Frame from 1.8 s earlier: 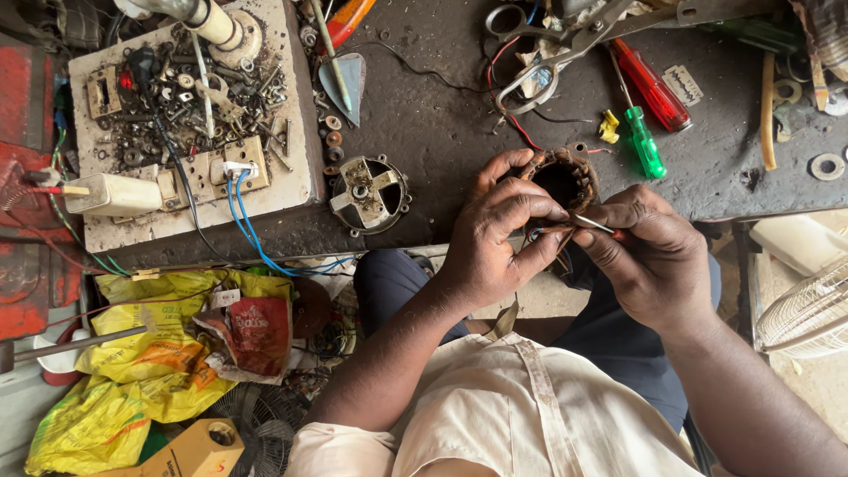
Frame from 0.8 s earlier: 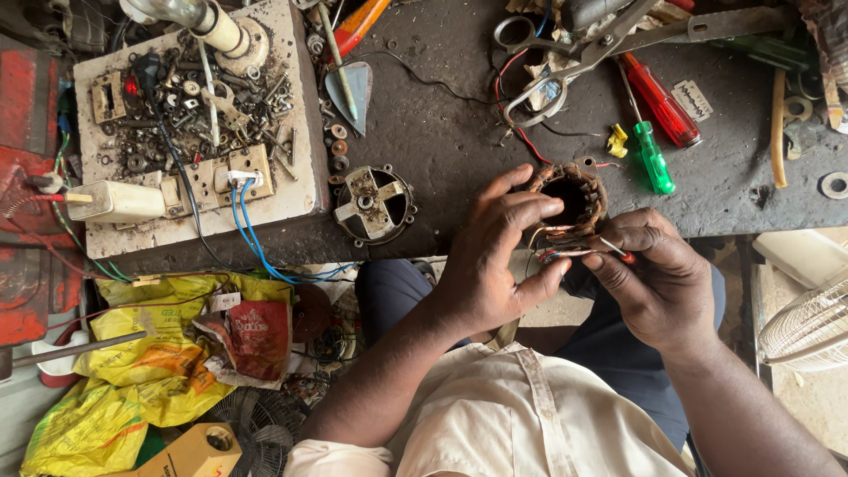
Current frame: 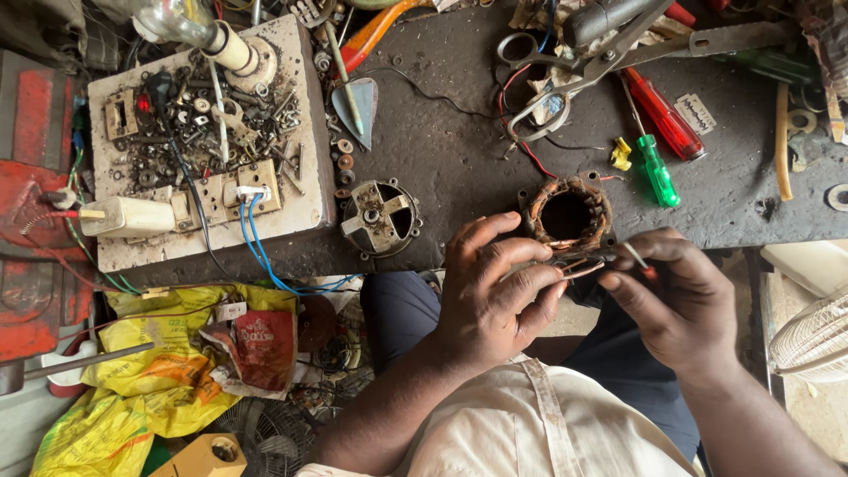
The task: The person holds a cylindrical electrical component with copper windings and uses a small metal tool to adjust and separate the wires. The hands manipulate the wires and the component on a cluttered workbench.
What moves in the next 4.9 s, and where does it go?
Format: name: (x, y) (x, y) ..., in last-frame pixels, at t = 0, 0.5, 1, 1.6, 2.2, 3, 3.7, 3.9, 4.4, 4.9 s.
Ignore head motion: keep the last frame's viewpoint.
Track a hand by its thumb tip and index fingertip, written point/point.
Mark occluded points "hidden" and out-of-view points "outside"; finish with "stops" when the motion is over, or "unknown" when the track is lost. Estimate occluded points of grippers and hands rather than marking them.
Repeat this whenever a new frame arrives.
copper-wound motor stator with lead wires: (568, 216) (571, 213) (585, 213) (590, 210) (577, 214) (572, 214) (573, 213) (572, 211) (582, 213) (582, 209)
small red-handled screwdriver: (647, 269) (646, 299) (638, 305) (629, 311) (612, 285) (615, 266) (621, 275) (623, 277) (646, 283) (645, 279)
left hand: (559, 285)/(553, 274) (570, 305)/(562, 292) (560, 298)/(552, 287) (554, 279)/(545, 267) (571, 289)/(563, 280) (559, 286)/(551, 277) (559, 291)/(553, 277) (554, 290)/(548, 277) (541, 287)/(540, 275) (545, 295)/(543, 286)
right hand: (610, 281)/(626, 258) (624, 306)/(628, 292) (621, 311)/(620, 295) (604, 310)/(598, 293) (578, 278)/(569, 276) (606, 276)/(596, 282) (590, 279)/(588, 281) (593, 281)/(587, 280) (614, 284)/(608, 281) (630, 286)/(600, 282)

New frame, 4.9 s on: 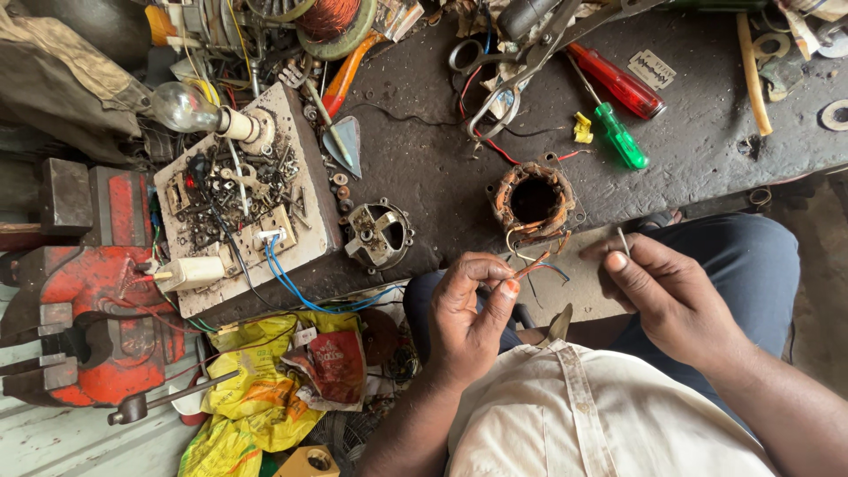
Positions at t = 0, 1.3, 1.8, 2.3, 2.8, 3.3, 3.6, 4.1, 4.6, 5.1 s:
small red-handled screwdriver: (628, 254) (607, 276) (606, 273) (613, 286) (614, 289) (618, 286) (601, 283) (589, 290) (588, 293) (600, 283)
left hand: (513, 286)/(508, 277) (541, 294)/(532, 281) (550, 313)/(542, 292) (552, 303)/(546, 290) (551, 305)/(544, 294) (554, 305)/(543, 287) (550, 295)/(539, 281) (551, 296)/(537, 286) (543, 295)/(531, 288) (542, 292)/(530, 284)
right hand: (612, 263)/(587, 264) (590, 285)/(580, 284) (589, 283)/(579, 289) (578, 304)/(570, 291) (582, 302)/(573, 297) (586, 303)/(581, 302) (577, 297)/(570, 302) (579, 297)/(571, 305) (583, 302)/(574, 304) (574, 292)/(569, 291)

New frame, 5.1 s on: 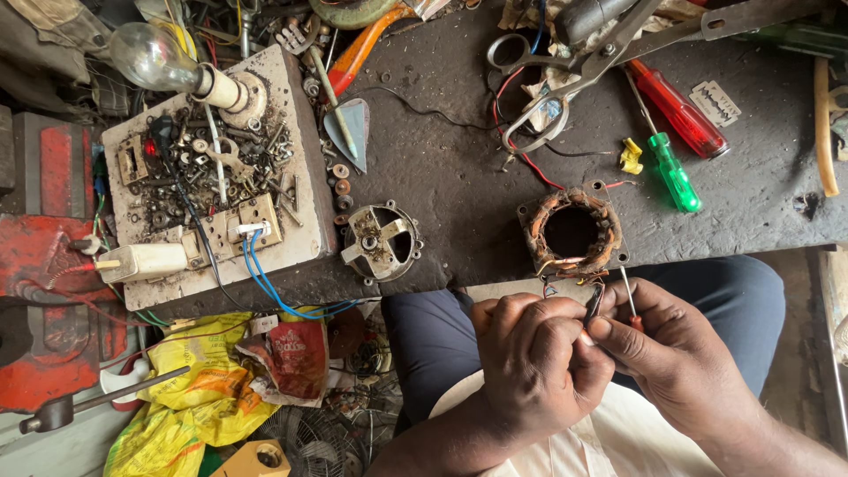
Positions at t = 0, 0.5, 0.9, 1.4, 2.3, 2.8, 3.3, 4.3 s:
left hand: (589, 332)/(578, 324) (585, 336)/(575, 327) (583, 336)/(574, 326) (575, 336)/(568, 330) (569, 344)/(562, 331) (572, 344)/(562, 334) (580, 333)/(562, 307) (605, 297)/(600, 287)
right hand: (606, 324)/(597, 321) (601, 326)/(600, 320) (603, 320)/(598, 315) (608, 316)/(598, 312) (619, 327)/(613, 325) (620, 328)/(617, 325) (623, 327)/(617, 325) (615, 331)/(616, 327)

